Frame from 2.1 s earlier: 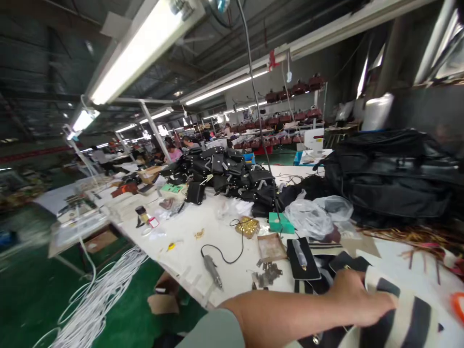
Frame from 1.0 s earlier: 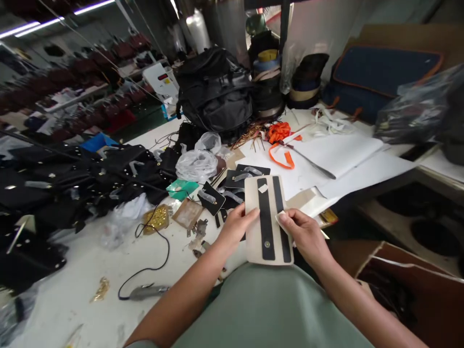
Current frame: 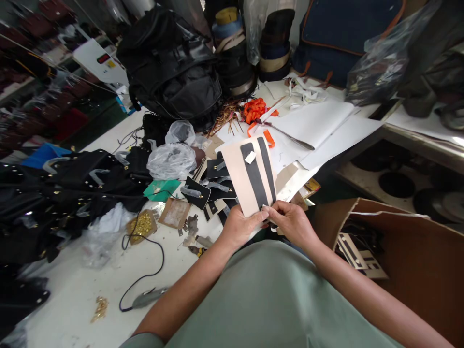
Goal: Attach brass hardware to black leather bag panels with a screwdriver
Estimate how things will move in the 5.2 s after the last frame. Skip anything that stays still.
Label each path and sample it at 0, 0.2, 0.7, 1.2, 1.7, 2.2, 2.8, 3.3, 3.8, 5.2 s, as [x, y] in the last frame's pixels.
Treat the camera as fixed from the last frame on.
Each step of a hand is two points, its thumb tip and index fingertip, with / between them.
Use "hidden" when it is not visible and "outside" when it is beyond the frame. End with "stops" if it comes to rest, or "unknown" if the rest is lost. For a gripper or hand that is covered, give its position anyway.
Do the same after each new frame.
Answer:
beige and black striped bag panel: [250, 178] [248, 175] [271, 177] [443, 206] hidden hidden hidden hidden hidden hidden
beige and black striped bag panel: [194, 192] [194, 192] [194, 192] [194, 192] [194, 192] [196, 192] [190, 179] [225, 198] [245, 209] [248, 206]
cream strip of adhesive tape: [270, 217] [270, 212] [288, 215] [289, 219] [290, 222] [261, 218] [254, 216] [239, 204] [274, 225] [270, 212]
left hand: [270, 213]/[267, 208] [267, 208]/[264, 204] [278, 198]/[273, 194] [410, 223]/[402, 210] [262, 207]/[261, 207] [208, 203]/[201, 194] [187, 191]/[191, 186] [196, 191]/[199, 186] [241, 211]/[240, 202] [255, 189]/[254, 186]
right hand: [267, 207]/[272, 221] [266, 211]/[270, 222] [279, 218]/[285, 229] [310, 226]/[303, 234] [292, 219]/[290, 221] [258, 213]/[263, 221] [251, 210]/[256, 219] [231, 204]/[237, 208] [251, 198]/[257, 203] [258, 191]/[261, 201]

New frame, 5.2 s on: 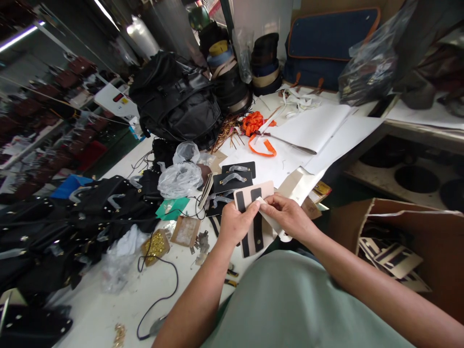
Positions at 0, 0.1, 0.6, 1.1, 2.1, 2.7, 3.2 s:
beige and black striped bag panel: [255, 218] [256, 219] [234, 199] [250, 215] [263, 185] [255, 183] [253, 186]
cream strip of adhesive tape: [276, 224] [277, 226] [277, 229] [277, 232] [277, 226] [274, 227] [273, 240]
left hand: [259, 202]/[258, 198] [260, 201]/[258, 199] [238, 183]/[236, 189] [251, 194]/[244, 189] [261, 210]/[261, 208] [262, 210]/[256, 202] [267, 215]/[260, 207]
right hand: [262, 204]/[266, 213] [262, 205]/[265, 213] [270, 208]/[270, 214] [264, 218]/[269, 225] [267, 212]/[276, 222] [264, 216]/[274, 226] [262, 223]/[269, 229]

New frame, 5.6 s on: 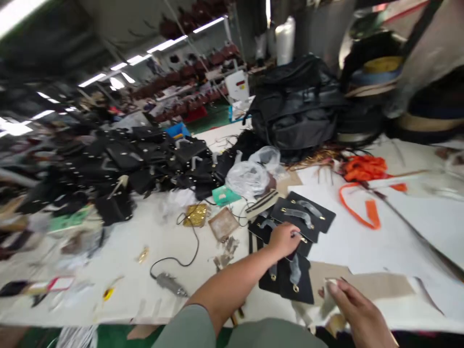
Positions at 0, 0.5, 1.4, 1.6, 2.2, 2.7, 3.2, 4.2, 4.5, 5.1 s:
beige and black striped bag panel: [296, 221] [301, 216] [319, 252] [333, 294] [354, 333] [352, 326] [356, 330] [355, 269] [368, 273] [404, 302]
cream strip of adhesive tape: [328, 304] [345, 299] outside outside outside outside outside outside outside outside
left hand: [303, 238]/[304, 236] [312, 236]/[322, 234] [331, 227]/[330, 225] [344, 263]/[344, 253] [388, 308]/[375, 288] [384, 304]/[372, 294] [365, 271]/[356, 263] [359, 313]/[352, 301] [387, 345]/[371, 319] [381, 328]/[372, 318]
right hand: [333, 288]/[330, 295] [352, 276]/[349, 295] [398, 296]/[383, 307] [380, 287]/[368, 290] [393, 302]/[381, 308] [380, 306]/[372, 318] [390, 342]/[382, 343] outside [372, 340]/outside outside

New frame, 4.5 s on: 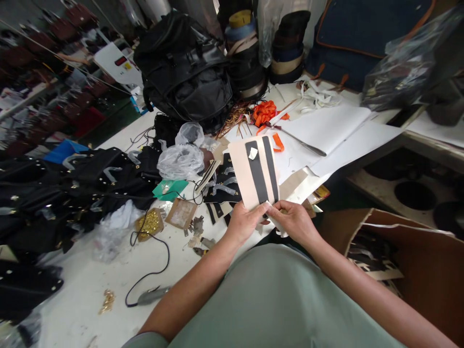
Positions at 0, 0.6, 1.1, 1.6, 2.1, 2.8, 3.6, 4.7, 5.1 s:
beige and black striped bag panel: [254, 174] [276, 178] hidden hidden hidden hidden hidden hidden hidden
beige and black striped bag panel: [250, 209] [250, 209] [250, 209] [248, 207] [249, 205] [265, 220] [273, 209] [277, 198] [263, 184]
cream strip of adhesive tape: [277, 221] [282, 222] [282, 227] [282, 231] [282, 228] [278, 223] [281, 224] [290, 213] [291, 218]
left hand: [270, 203]/[268, 199] [278, 201]/[275, 200] [354, 232]/[343, 199] [252, 228]/[252, 216] [249, 218]/[253, 217] [253, 202]/[253, 204] [271, 199]/[269, 201] [271, 205]/[272, 199] [268, 199]/[268, 195]
right hand: [266, 207]/[272, 219] [275, 222]/[281, 235] [293, 233]/[292, 239] [281, 221]/[282, 232] [282, 220]/[287, 234] [269, 206]/[275, 220] [270, 205]/[274, 218] [283, 198]/[284, 208] [292, 206]/[295, 218]

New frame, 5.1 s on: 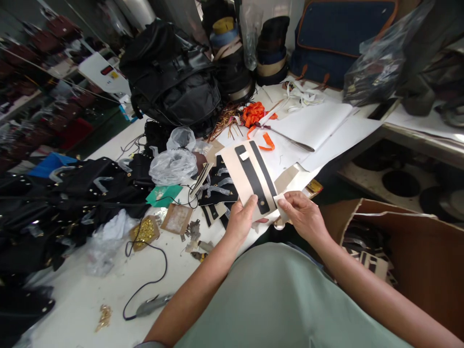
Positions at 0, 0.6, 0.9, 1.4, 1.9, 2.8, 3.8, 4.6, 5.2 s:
beige and black striped bag panel: [249, 181] [257, 174] [255, 174] [260, 176] [299, 174] hidden hidden hidden hidden
beige and black striped bag panel: [214, 213] [214, 213] [214, 213] [214, 213] [214, 213] [214, 213] [213, 213] [215, 197] [236, 185]
cream strip of adhesive tape: [281, 213] [277, 222] [279, 223] [277, 225] [280, 238] [264, 220] [241, 221] [235, 225] [257, 223]
left hand: [258, 196]/[259, 192] [275, 205]/[270, 199] [271, 202]/[267, 195] [275, 205]/[270, 201] [301, 190]/[297, 185] [264, 212]/[265, 216] [212, 213]/[214, 219] [223, 221]/[224, 215] [249, 214]/[245, 207]
right hand: [281, 201]/[285, 212] [271, 207]/[274, 219] [272, 210]/[278, 221] [272, 211]/[284, 225] [274, 232]/[276, 240] [260, 209]/[263, 209] [234, 208]/[242, 220] [230, 222]/[241, 230] [250, 213]/[258, 224]

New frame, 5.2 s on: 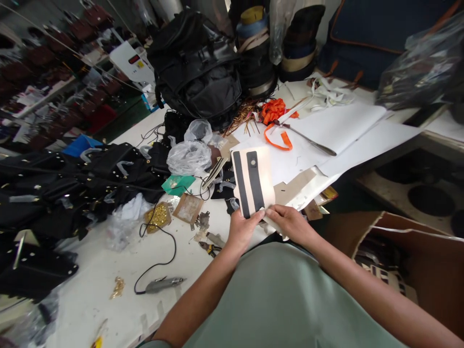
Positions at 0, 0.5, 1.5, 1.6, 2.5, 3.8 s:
beige and black striped bag panel: [253, 182] [255, 180] [269, 203] [272, 203] [272, 205] outside
cream strip of adhesive tape: [273, 222] [261, 243] [296, 206] [296, 206] [290, 210] [303, 235]
left hand: [265, 212]/[260, 205] [260, 199]/[256, 197] [266, 183]/[266, 178] [267, 183]/[267, 178] [277, 189]/[278, 187] [317, 209]/[318, 201]
right hand: [266, 211]/[273, 224] [261, 240]/[265, 246] [289, 192]/[291, 198] [289, 193]/[293, 200] [279, 194]/[287, 205] [300, 223]/[299, 230]

